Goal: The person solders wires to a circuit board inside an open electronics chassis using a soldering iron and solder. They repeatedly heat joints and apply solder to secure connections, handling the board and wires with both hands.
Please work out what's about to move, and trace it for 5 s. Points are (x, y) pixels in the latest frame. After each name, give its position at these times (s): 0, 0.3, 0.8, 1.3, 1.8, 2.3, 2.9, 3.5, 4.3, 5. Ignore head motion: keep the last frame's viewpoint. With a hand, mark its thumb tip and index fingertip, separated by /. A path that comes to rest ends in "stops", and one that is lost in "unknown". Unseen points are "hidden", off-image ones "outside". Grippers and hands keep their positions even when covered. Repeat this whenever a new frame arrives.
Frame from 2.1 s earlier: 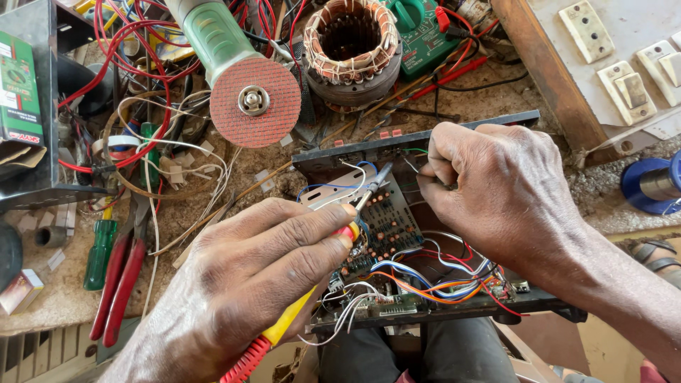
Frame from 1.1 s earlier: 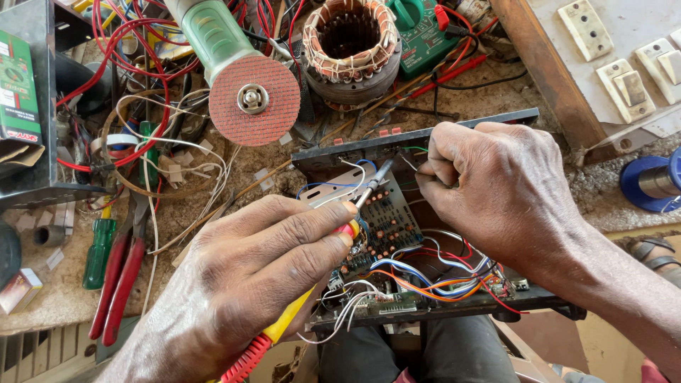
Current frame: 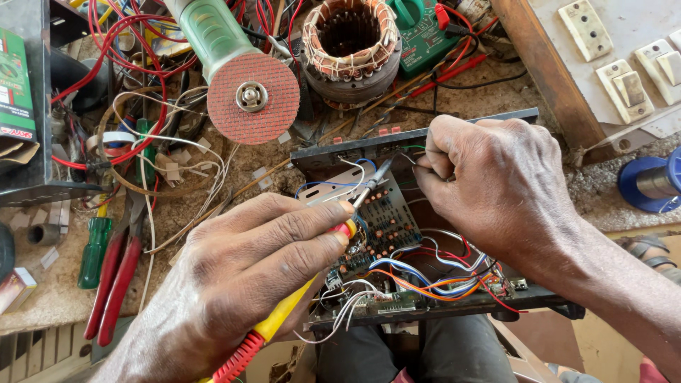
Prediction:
left hand: (321, 285)/(341, 236) (321, 280)/(339, 236) (316, 284)/(336, 237) (314, 287)/(336, 237) (316, 294)/(342, 240) (317, 295)/(346, 241) (314, 298)/(343, 243) stops

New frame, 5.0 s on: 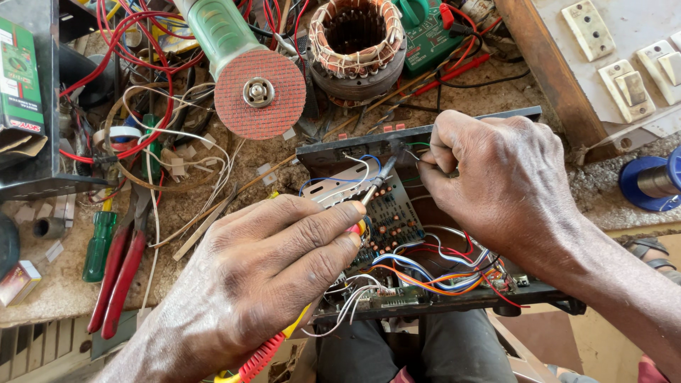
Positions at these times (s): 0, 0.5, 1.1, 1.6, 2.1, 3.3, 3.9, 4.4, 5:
yellow and red soldering iron: (343, 242) (343, 243) (339, 249) (343, 243) (314, 304) (67, 298) (99, 275) (102, 271) (105, 272)
left hand: (319, 293)/(353, 235) (316, 298)/(351, 235) (317, 299)/(348, 242) (318, 294)/(350, 239) (309, 331)/(312, 298) (72, 285)/(26, 286) (103, 260)/(77, 261) stops
right hand: (426, 166)/(455, 167) (424, 166)/(453, 166) (426, 164)/(456, 166) (427, 165)/(454, 165) (423, 166)/(454, 166) (428, 152)/(461, 151) (422, 164)/(461, 159) (422, 167)/(460, 164) (420, 171)/(461, 168)

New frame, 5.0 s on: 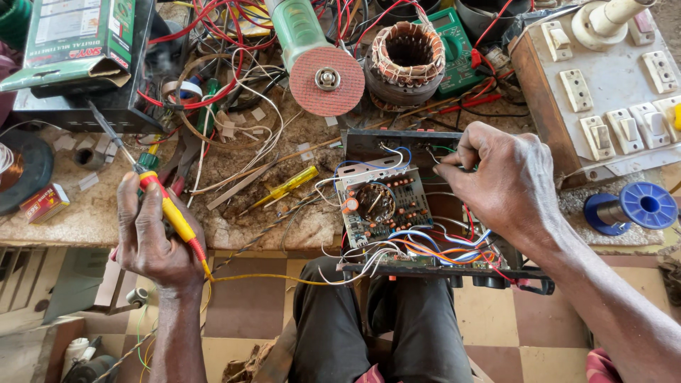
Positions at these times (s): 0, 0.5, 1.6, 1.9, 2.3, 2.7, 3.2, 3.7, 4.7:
yellow and red soldering iron: (161, 197) (160, 201) (132, 301) outside outside outside outside outside hidden
left hand: (164, 187)/(149, 180) (162, 192)/(148, 182) (144, 270)/(116, 258) (160, 357)/(132, 364) (217, 378)/outside outside outside outside outside
right hand: (440, 166)/(474, 167) (447, 146)/(488, 160) outside outside outside outside outside outside (599, 355)/(595, 354)

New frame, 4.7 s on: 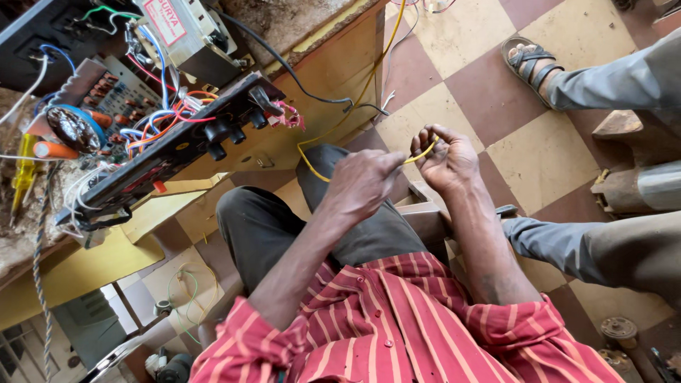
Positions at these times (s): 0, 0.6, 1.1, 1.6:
left hand: (404, 165)/(407, 158) (373, 152)/(382, 144) (341, 133)/(346, 127) (339, 119)/(340, 110)
right hand: (428, 104)/(425, 106) (434, 121)/(430, 116) (364, 119)/(359, 127) (343, 137)/(358, 130)

